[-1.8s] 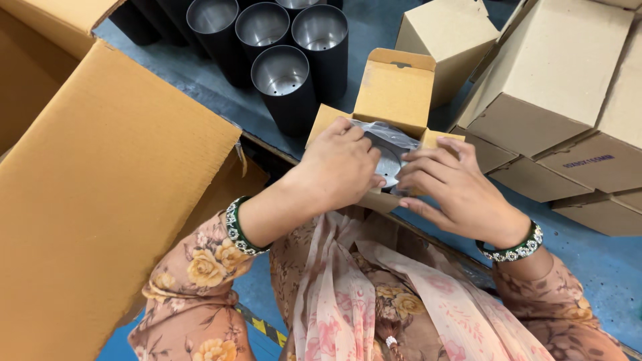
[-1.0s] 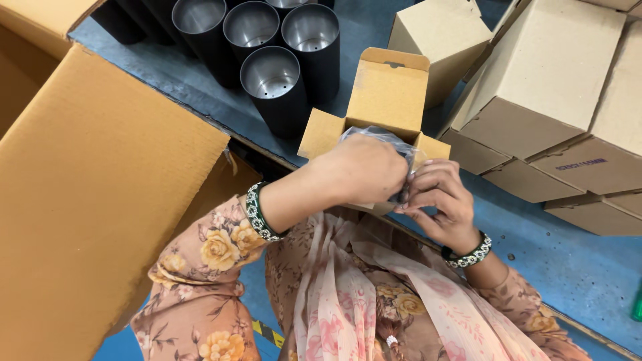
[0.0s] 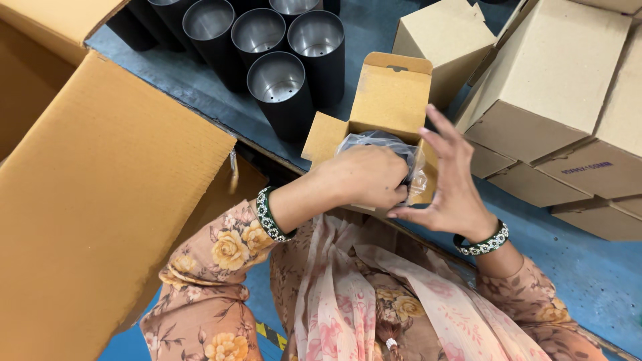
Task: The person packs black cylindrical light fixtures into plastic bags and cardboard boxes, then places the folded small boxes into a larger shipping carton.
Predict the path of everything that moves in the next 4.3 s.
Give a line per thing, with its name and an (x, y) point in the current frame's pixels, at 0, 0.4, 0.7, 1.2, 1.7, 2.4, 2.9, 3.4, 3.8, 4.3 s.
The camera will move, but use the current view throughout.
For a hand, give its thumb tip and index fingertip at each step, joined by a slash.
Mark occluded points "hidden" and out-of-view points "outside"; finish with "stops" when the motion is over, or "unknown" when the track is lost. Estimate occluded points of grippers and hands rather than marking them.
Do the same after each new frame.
small cardboard box: (379, 160) (376, 160) (371, 169) (393, 168) (368, 168) stops
black cylindrical fixture: (386, 162) (378, 167) (378, 154) (292, 125) (147, 230) (281, 134) (303, 109) (273, 75) (235, 38) (186, 39)
clear plastic bag: (386, 146) (380, 147) (382, 145) (342, 136) (384, 152) (412, 141) (403, 156) (407, 155) (407, 147) (360, 148)
black cylindrical fixture: (281, 93) (281, 93) (281, 93) (281, 93) (281, 93) (281, 93) (265, 76) (230, 48) (187, 24) (143, 14)
left hand: (399, 192)/(379, 186) (391, 191)/(385, 185) (386, 188)/(374, 186) (317, 181)/(302, 153) (138, 326)/(99, 297) (312, 156)/(305, 142) (336, 143)/(267, 111) (315, 111)/(241, 78) (283, 74)/(204, 47) (267, 49)/(205, 26)
right hand: (388, 214)/(424, 129) (376, 208)/(407, 127) (380, 200)/(413, 127) (388, 216)/(408, 141) (431, 171)/(452, 163) (450, 170)/(461, 165) (438, 169)/(448, 165) (440, 169)/(449, 164) (438, 169)/(445, 163) (412, 166)/(413, 156)

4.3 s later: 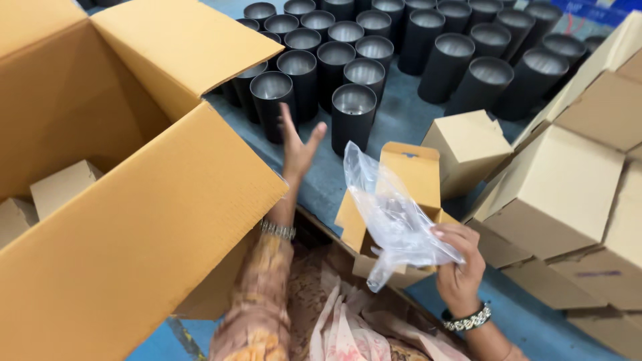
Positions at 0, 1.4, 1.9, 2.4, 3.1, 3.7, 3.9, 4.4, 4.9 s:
small cardboard box: (391, 231) (388, 229) (404, 243) (391, 245) (392, 232) (389, 238) (386, 237) (383, 238) (427, 248)
clear plastic bag: (393, 221) (383, 229) (401, 229) hidden hidden hidden hidden hidden hidden
left hand: (325, 126)/(280, 101) (327, 205)/(333, 182) (395, 234)/(390, 199) (386, 250)/(385, 224) (388, 259)/(390, 252) (386, 270)/(389, 267) (384, 269)/(386, 267) (388, 269)/(388, 269) (381, 280)/(382, 280)
right hand: (439, 245)/(440, 236) (398, 293)/(447, 229) (402, 274)/(416, 248) (390, 284)/(396, 253) (403, 285)/(407, 290) (391, 297)/(398, 279) (390, 300)/(396, 281) (400, 275)/(414, 270) (399, 298)/(402, 232)

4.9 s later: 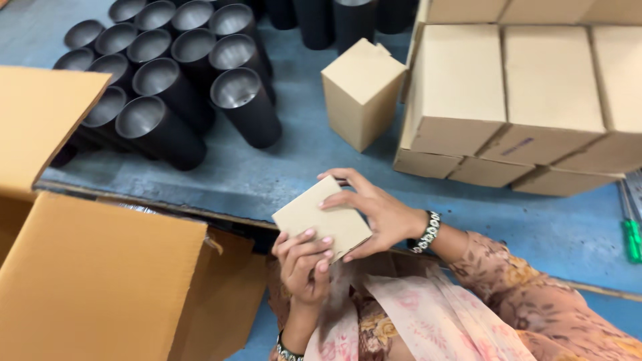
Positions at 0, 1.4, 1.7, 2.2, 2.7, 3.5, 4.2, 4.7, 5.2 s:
small cardboard box: (321, 221) (575, 79) stops
small cardboard box: (363, 92) (363, 92) (363, 92) (326, 111) (334, 124) (334, 124) (327, 119) (307, 182) (305, 188)
left hand: (324, 256)/(327, 253) (319, 258)/(316, 248) (322, 264)/(320, 253) (294, 274)/(292, 265) (327, 268)/(325, 258) (319, 273)/(317, 261) (313, 272)/(311, 260) (289, 246)/(289, 238) (338, 178)/(323, 140)

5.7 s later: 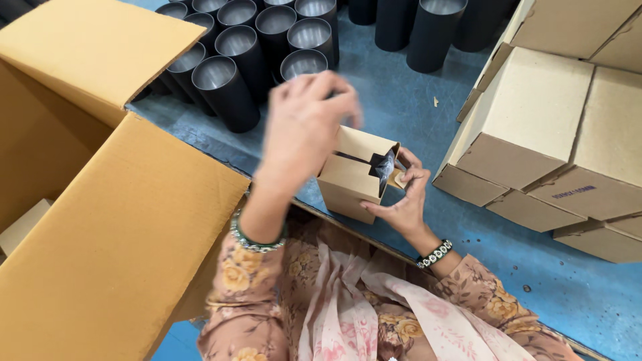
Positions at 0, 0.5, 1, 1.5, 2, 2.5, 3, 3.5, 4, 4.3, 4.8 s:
small cardboard box: (357, 172) (377, 178) (381, 178) (373, 186) (367, 184) (369, 185) (376, 184) (361, 182) (363, 194) (382, 203) (403, 203)
black cylindrical fixture: hidden hidden hidden (378, 192) (374, 185) (379, 184) (388, 185) (371, 187) (339, 185) (335, 190) (289, 175)
clear plastic bag: (385, 166) (404, 180) (391, 185) (378, 189) (374, 183) (381, 182) (391, 183) (376, 182) (341, 180) (331, 186) (384, 185)
left hand: (335, 121)/(352, 122) (331, 166)/(340, 161) (395, 219)/(389, 183) (363, 230)/(350, 223) (363, 234)/(350, 195) (384, 214)/(368, 194) (390, 214)/(381, 203) (354, 221)/(361, 211) (348, 220)/(331, 211) (344, 229)/(323, 221) (296, 232)/(274, 213)
right hand: (361, 201)/(404, 175) (377, 212)/(420, 186) (397, 191)/(404, 144) (419, 158)/(420, 146) (404, 171)/(408, 160) (400, 195)/(401, 186) (384, 237)/(405, 195) (352, 228)/(395, 192) (370, 240)/(398, 169) (364, 251)/(405, 176) (398, 217)/(405, 176)

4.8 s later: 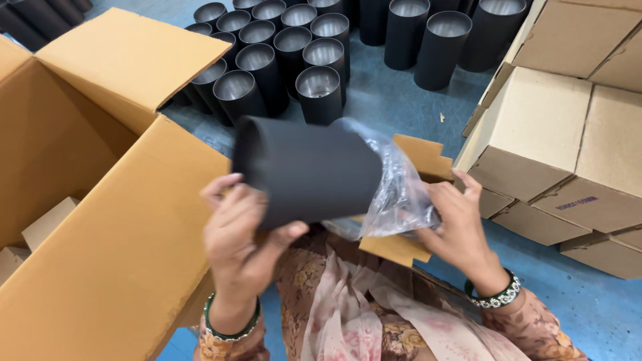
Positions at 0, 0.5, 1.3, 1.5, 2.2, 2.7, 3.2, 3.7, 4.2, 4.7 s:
small cardboard box: (411, 206) (397, 191) (407, 187) (411, 188) (387, 210) (399, 212) (392, 216) (391, 217) (394, 219) (399, 222)
black cylindrical fixture: (306, 172) (293, 122) (278, 116) stops
clear plastic bag: (393, 189) (389, 183) (405, 181) (406, 184) (392, 189) hidden hidden hidden hidden hidden
left hand: (312, 226)/(291, 207) (315, 139)/(306, 131) (358, 131)/(353, 112) (340, 192)/(335, 185) (372, 207)/(359, 188) (395, 249)/(380, 209) (405, 253)/(404, 241) (417, 262)/(406, 246) (416, 255)/(410, 249) (397, 264)/(397, 258)
right hand: (406, 220)/(414, 180) (421, 209)/(413, 206) (412, 225)/(409, 210) (455, 215)/(443, 184) (405, 246)/(434, 181) (401, 259)/(422, 218) (413, 251)/(437, 240) (432, 250)/(433, 233) (427, 243)/(425, 217) (423, 265)/(402, 202)

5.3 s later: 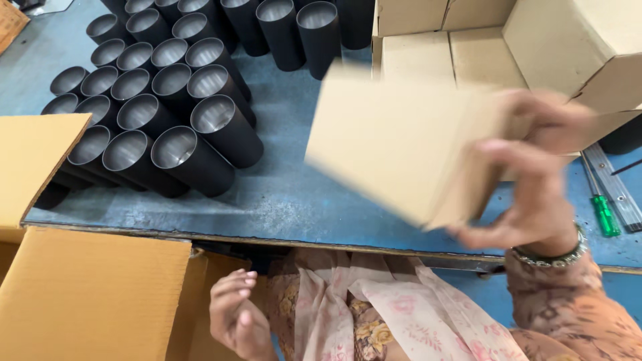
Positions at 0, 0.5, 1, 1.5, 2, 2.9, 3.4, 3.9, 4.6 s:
small cardboard box: (416, 145) (517, 60) (459, 69) stops
small cardboard box: outside outside outside outside outside outside outside (107, 153) (302, 202)
large shipping carton: (85, 276) (85, 276) (85, 276) (85, 276) outside outside outside outside outside
left hand: (255, 308)/(252, 288) (305, 271)/(300, 257) (306, 275)/(302, 260) outside outside outside outside outside (321, 236)/(301, 212)
right hand: (444, 223)/(467, 153) (512, 130)/(511, 84) (478, 139)/(504, 89) (301, 239)/(295, 221) (177, 296)/(157, 295) outside outside (174, 197)/(159, 109) (331, 230)/(326, 181)

